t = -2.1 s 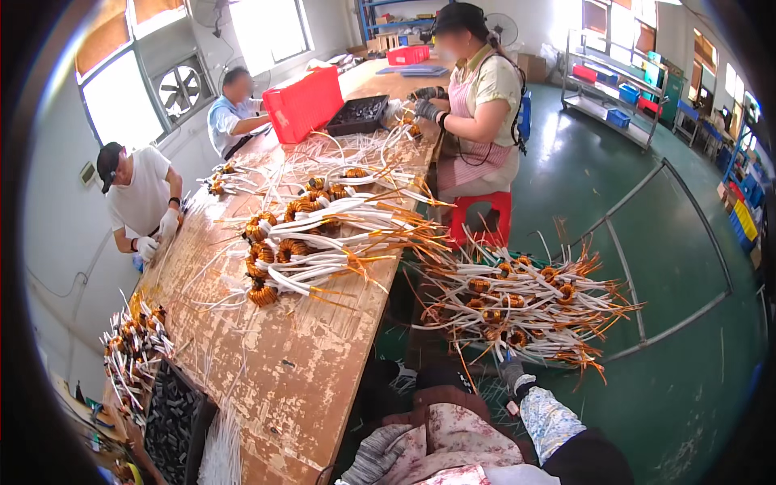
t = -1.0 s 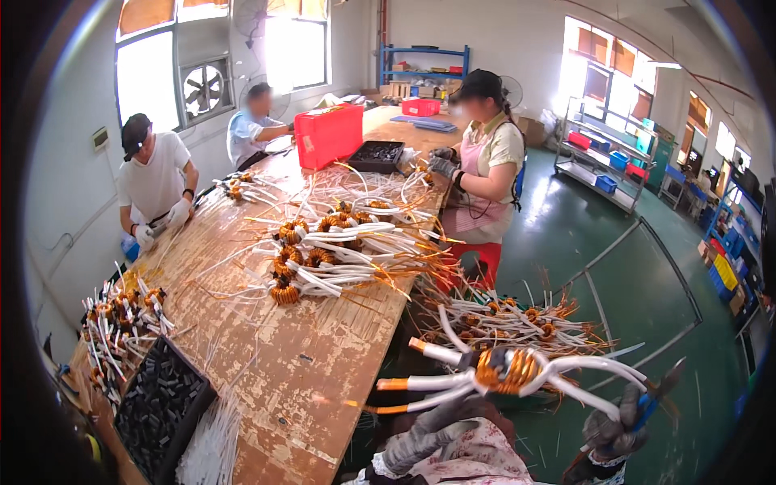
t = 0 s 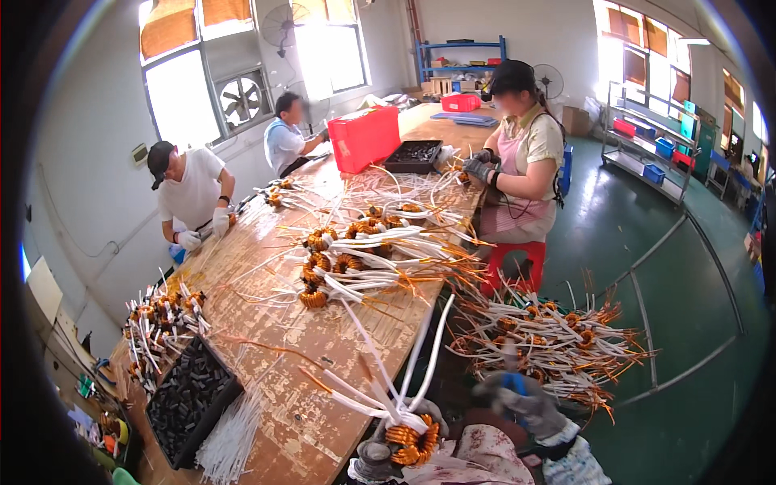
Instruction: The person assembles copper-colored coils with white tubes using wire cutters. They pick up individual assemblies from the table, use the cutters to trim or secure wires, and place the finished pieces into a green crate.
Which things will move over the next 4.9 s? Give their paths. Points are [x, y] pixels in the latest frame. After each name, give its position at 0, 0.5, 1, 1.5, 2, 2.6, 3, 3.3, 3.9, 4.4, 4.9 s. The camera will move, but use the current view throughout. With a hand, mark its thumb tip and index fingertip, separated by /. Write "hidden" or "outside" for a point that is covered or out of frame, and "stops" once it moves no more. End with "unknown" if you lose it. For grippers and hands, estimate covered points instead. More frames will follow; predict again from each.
blue-handled wire cutters: [513, 378] [428, 366] [528, 329] [435, 402] [448, 407] [446, 403] [457, 427] [438, 452] [443, 448] [446, 430] [512, 409]
copper coil with white tubes: [412, 439] [402, 415] [393, 412] [384, 417] [395, 423] [401, 423] [383, 395] [387, 390] [400, 400] [382, 381] [330, 226]
left hand: [380, 449]/[430, 404] [397, 414]/[402, 397] [388, 417]/[398, 397] [372, 419]/[393, 404] [382, 424]/[404, 407] [394, 423]/[408, 402] [369, 395]/[397, 381] [383, 387]/[401, 369] [395, 395]/[416, 375] [373, 380]/[397, 366] [316, 217]/[346, 221]
right hand: [507, 387]/[488, 378] [413, 371]/[410, 357] [509, 330]/[510, 317] [441, 412]/[439, 379] [457, 413]/[444, 386] [459, 402]/[448, 375] [466, 426]/[444, 438] [449, 434]/[417, 452] [450, 429]/[421, 447] [443, 439]/[439, 445] [508, 412]/[500, 411]

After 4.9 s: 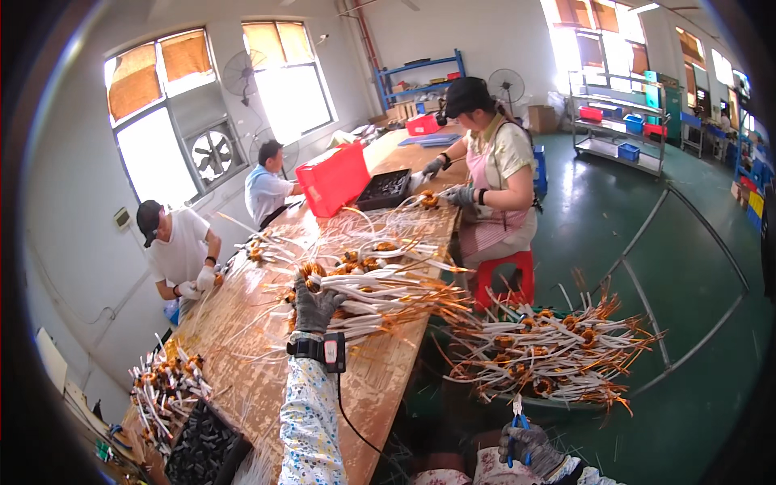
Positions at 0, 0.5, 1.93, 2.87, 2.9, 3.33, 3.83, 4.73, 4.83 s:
blue-handled wire cutters: [518, 424] [535, 408] [528, 406] [542, 390] [547, 391] [611, 359] [567, 372] [466, 426] [467, 427]
copper coil with white tubes: hidden hidden hidden [524, 379] [524, 379] [507, 397] [471, 430] [426, 430] [428, 432]
left hand: [296, 270]/[326, 268] [483, 401]/[489, 392] [448, 450]/[459, 447] [449, 450]/[455, 447] [447, 451]/[453, 448] [484, 453]/[490, 446] [482, 441]/[477, 421] [445, 440]/[414, 409] [446, 442]/[416, 409]
right hand: [514, 428]/[507, 429] [525, 404]/[526, 406] [521, 409]/[528, 408] [543, 396]/[547, 389] [546, 398]/[552, 391] [610, 356]/[604, 367] [571, 381]/[554, 383] [469, 434]/[470, 401] [470, 438]/[468, 405]

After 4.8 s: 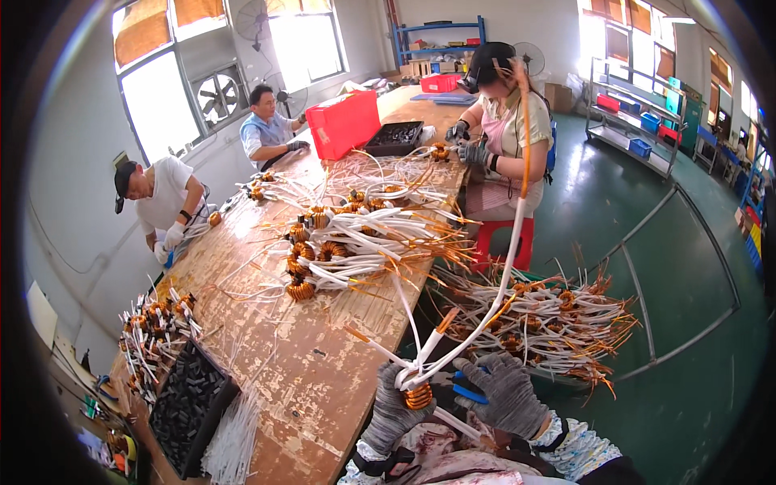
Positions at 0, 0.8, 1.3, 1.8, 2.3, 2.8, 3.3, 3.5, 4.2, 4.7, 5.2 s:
blue-handled wire cutters: [461, 387] [469, 393] [458, 376] [457, 372] [446, 372] [465, 374] [436, 418] [440, 414] [432, 402] [491, 388] [492, 395]
copper coil with white tubes: [415, 390] [420, 394] [414, 386] [411, 388] [409, 388] [389, 378] [392, 362] [398, 368] [385, 355] [326, 201] [333, 200]
left hand: [436, 402]/[407, 364] [437, 402]/[420, 364] [435, 399]/[409, 362] [433, 399]/[403, 362] [429, 397]/[403, 363] [416, 387]/[381, 354] [414, 368]/[371, 334] [422, 376]/[377, 335] [402, 359]/[366, 325] [335, 204]/[329, 199] [353, 348]/[340, 325]
right hand: [463, 399]/[464, 363] [475, 395]/[467, 375] [463, 380]/[464, 346] [465, 380]/[459, 346] [453, 376]/[443, 343] [459, 383]/[450, 379] [445, 403]/[415, 413] [443, 400]/[417, 409] [429, 414]/[430, 411] [485, 398]/[482, 400] [483, 403]/[483, 404]

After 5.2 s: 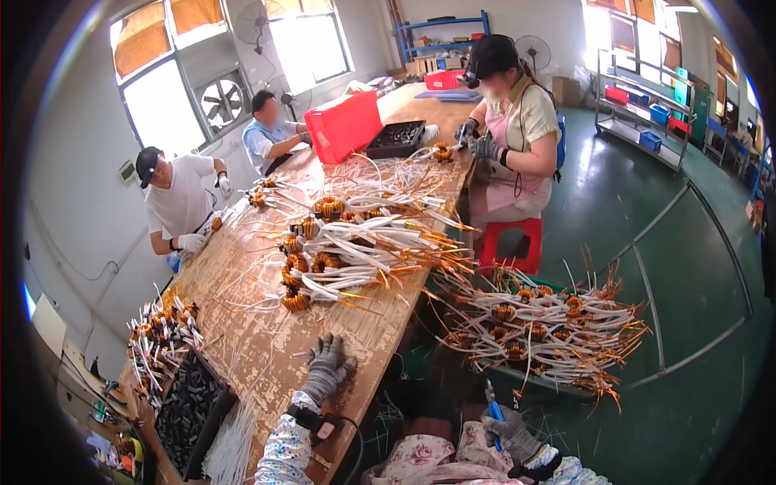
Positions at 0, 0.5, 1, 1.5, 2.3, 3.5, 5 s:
blue-handled wire cutters: [493, 409] [490, 416] [514, 374] [527, 324] hidden [564, 322] [516, 384]
copper coil with white tubes: hidden hidden [517, 349] [517, 349] [517, 349] [464, 409] [477, 394]
left hand: [353, 358]/[341, 335] [476, 428]/[481, 405] [413, 422]/[425, 418] [415, 424]/[428, 425] [414, 423]/[426, 422] [478, 437]/[473, 396] [495, 403]/[492, 383]
right hand: [483, 417]/[484, 417] [483, 421]/[481, 412] [507, 375]/[509, 373] [530, 333]/[532, 322] [524, 346]/[528, 329] [573, 320]/[555, 299] [524, 398]/[521, 363]

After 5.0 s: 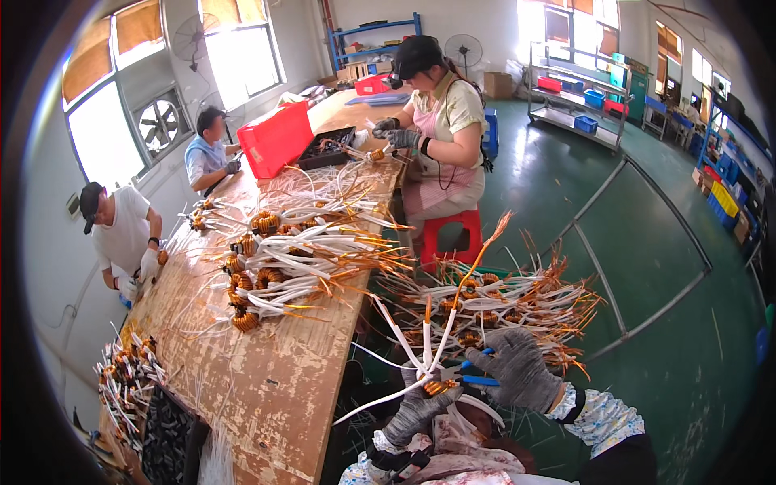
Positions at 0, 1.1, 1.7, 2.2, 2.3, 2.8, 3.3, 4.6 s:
blue-handled wire cutters: [470, 371] [448, 375] [467, 383] [470, 423] [459, 425] [451, 423] [450, 423] [483, 393]
copper coil with white tubes: [439, 387] [438, 389] [447, 394] [422, 369] [407, 364] [406, 373] [410, 381] [429, 380]
left hand: [455, 392]/[448, 374] [456, 393]/[447, 378] [463, 400]/[440, 375] [435, 371]/[409, 352] [427, 365]/[401, 346] [425, 379]/[401, 356] [428, 393]/[398, 364] [405, 370]/[421, 350]
right hand: [482, 383]/[471, 350] [465, 369]/[451, 348] [482, 387]/[473, 370] [484, 414]/[449, 428] [474, 414]/[441, 429] [462, 411]/[431, 425] [463, 409]/[428, 424] [468, 415]/[459, 401]

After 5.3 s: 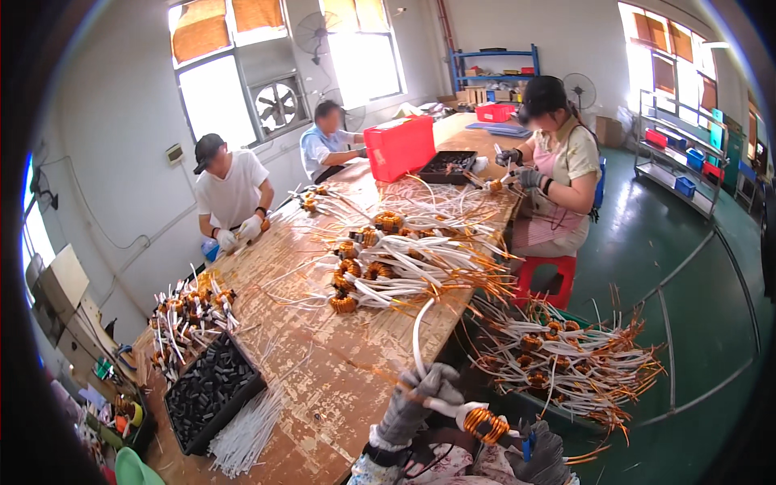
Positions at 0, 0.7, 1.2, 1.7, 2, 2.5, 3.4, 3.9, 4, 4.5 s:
blue-handled wire cutters: [527, 443] [401, 356] [478, 400] [560, 436] [536, 435] [544, 353] [561, 449] [561, 442] [565, 429] [536, 396]
copper coil with white tubes: [484, 424] [361, 343] [353, 324] stops
copper coil with white tubes: hidden hidden hidden [562, 360] [562, 360] [563, 368] [565, 390] [554, 369] [527, 369] [493, 401]
left hand: [434, 372]/[450, 369] [279, 340]/[299, 334] [349, 359]/[341, 343] [503, 423]/[508, 406] [462, 447]/[466, 439] [448, 434]/[453, 430] [528, 409]/[532, 411] [523, 393]/[521, 356] [500, 388]/[495, 353] [471, 414]/[474, 377]
right hand: [501, 450]/[522, 424] [406, 368]/[409, 348] [466, 397]/[474, 385] [555, 424]/[556, 428] [530, 424]/[531, 425] [544, 358]/[550, 352] [551, 440]/[563, 439] [539, 431]/[544, 433] [578, 409]/[565, 418] [530, 402]/[535, 377]

